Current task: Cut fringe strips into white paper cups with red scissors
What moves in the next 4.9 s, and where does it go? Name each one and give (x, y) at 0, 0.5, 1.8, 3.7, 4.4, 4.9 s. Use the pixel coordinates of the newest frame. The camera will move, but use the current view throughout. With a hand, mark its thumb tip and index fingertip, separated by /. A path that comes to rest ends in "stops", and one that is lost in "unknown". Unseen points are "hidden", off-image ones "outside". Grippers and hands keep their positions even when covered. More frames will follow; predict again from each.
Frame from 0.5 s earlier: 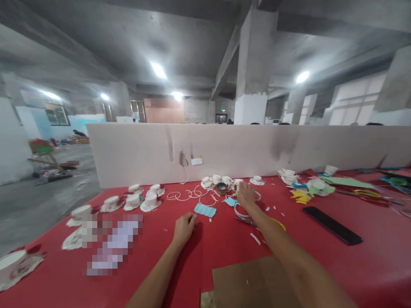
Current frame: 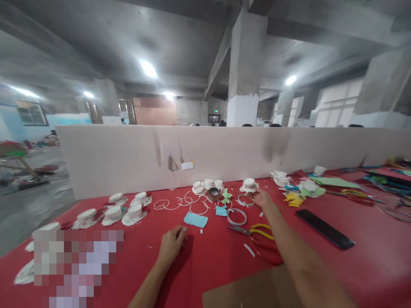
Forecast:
fringed white paper cup: hidden hidden hidden (241, 194) (203, 225) (200, 226)
paper cup hat with woven brim: (249, 186) (246, 204) stops
left hand: (186, 229)/(186, 239) (186, 229)/(186, 237) (188, 233)/(187, 240) (194, 218)/(192, 224) (195, 220)/(196, 218) (189, 215)/(192, 212)
right hand: (249, 187)/(250, 186) (214, 250)/(215, 242) (226, 222)/(227, 216) (249, 194)/(246, 191) (210, 214)/(208, 212) (205, 215)/(203, 212)

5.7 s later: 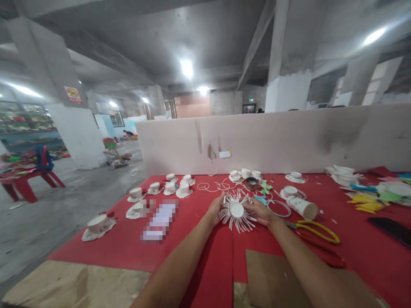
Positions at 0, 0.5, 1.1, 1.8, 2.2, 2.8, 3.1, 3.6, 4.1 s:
red and yellow scissors: (311, 237) (311, 237) (311, 237) (311, 237) (311, 237) (311, 237) (311, 237) (311, 237) (303, 233)
fringed white paper cup: (237, 210) (254, 195) (274, 177) stops
white paper cup: (303, 208) (303, 208) (241, 189) (230, 200) (233, 202) (222, 199) (224, 202) (225, 199) hidden
left hand: (227, 194)/(231, 198) (219, 190)/(225, 194) (224, 193)/(230, 195) (236, 203)/(232, 193) unknown

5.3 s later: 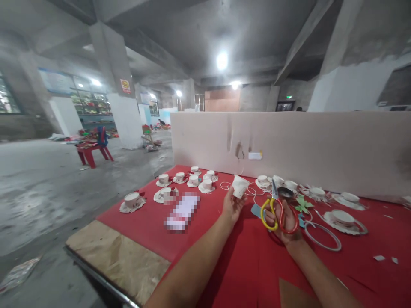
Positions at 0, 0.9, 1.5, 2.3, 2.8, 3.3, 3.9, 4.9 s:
white paper cup: (240, 187) (245, 191) (247, 194) stops
left hand: (233, 189)/(239, 189) (237, 189)/(243, 191) (241, 190)/(248, 195) (240, 190)/(247, 195) (239, 190)/(248, 195) (241, 190)/(248, 195) (243, 191)/(248, 195) (247, 194)/(247, 193)
right hand: (282, 200)/(269, 200) (267, 209)/(270, 198) stops

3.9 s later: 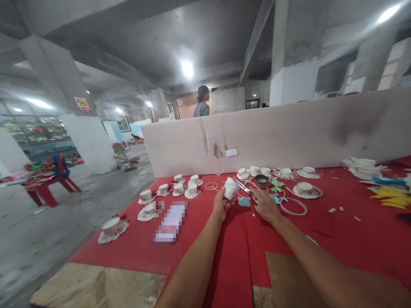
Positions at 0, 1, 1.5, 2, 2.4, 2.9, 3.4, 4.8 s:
left hand: (225, 187)/(230, 189) (228, 189)/(229, 188) (230, 189)/(227, 185) stops

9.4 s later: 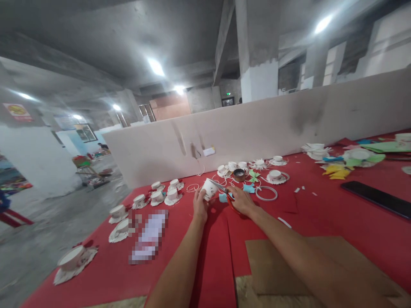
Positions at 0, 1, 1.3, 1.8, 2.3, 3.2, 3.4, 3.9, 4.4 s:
red and yellow scissors: (229, 193) (228, 195) (229, 193) (230, 193) (230, 194) (229, 194) (228, 193) (228, 194) (236, 183)
right hand: (227, 197)/(226, 191) (226, 198)/(225, 190) (226, 197)/(225, 190) (228, 196)/(227, 190) (228, 197)/(226, 190) (227, 198)/(225, 190) (227, 198)/(226, 190) (227, 198)/(226, 191) (235, 188)/(236, 180)

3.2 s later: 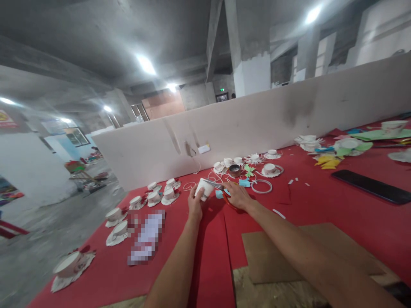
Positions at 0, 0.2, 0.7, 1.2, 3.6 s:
red and yellow scissors: (225, 190) (224, 189) (224, 190) (231, 179) (256, 190)
white paper cup: (204, 190) (204, 190) (204, 189) (202, 189) (190, 184)
left hand: (203, 189)/(200, 184) (203, 190)/(200, 184) (203, 189)/(199, 183) (197, 188)/(200, 185) (175, 184)/(186, 181)
right hand: (223, 194)/(221, 186) (223, 194)/(221, 186) (222, 194)/(221, 187) (230, 183)/(231, 176) (203, 236)/(199, 223)

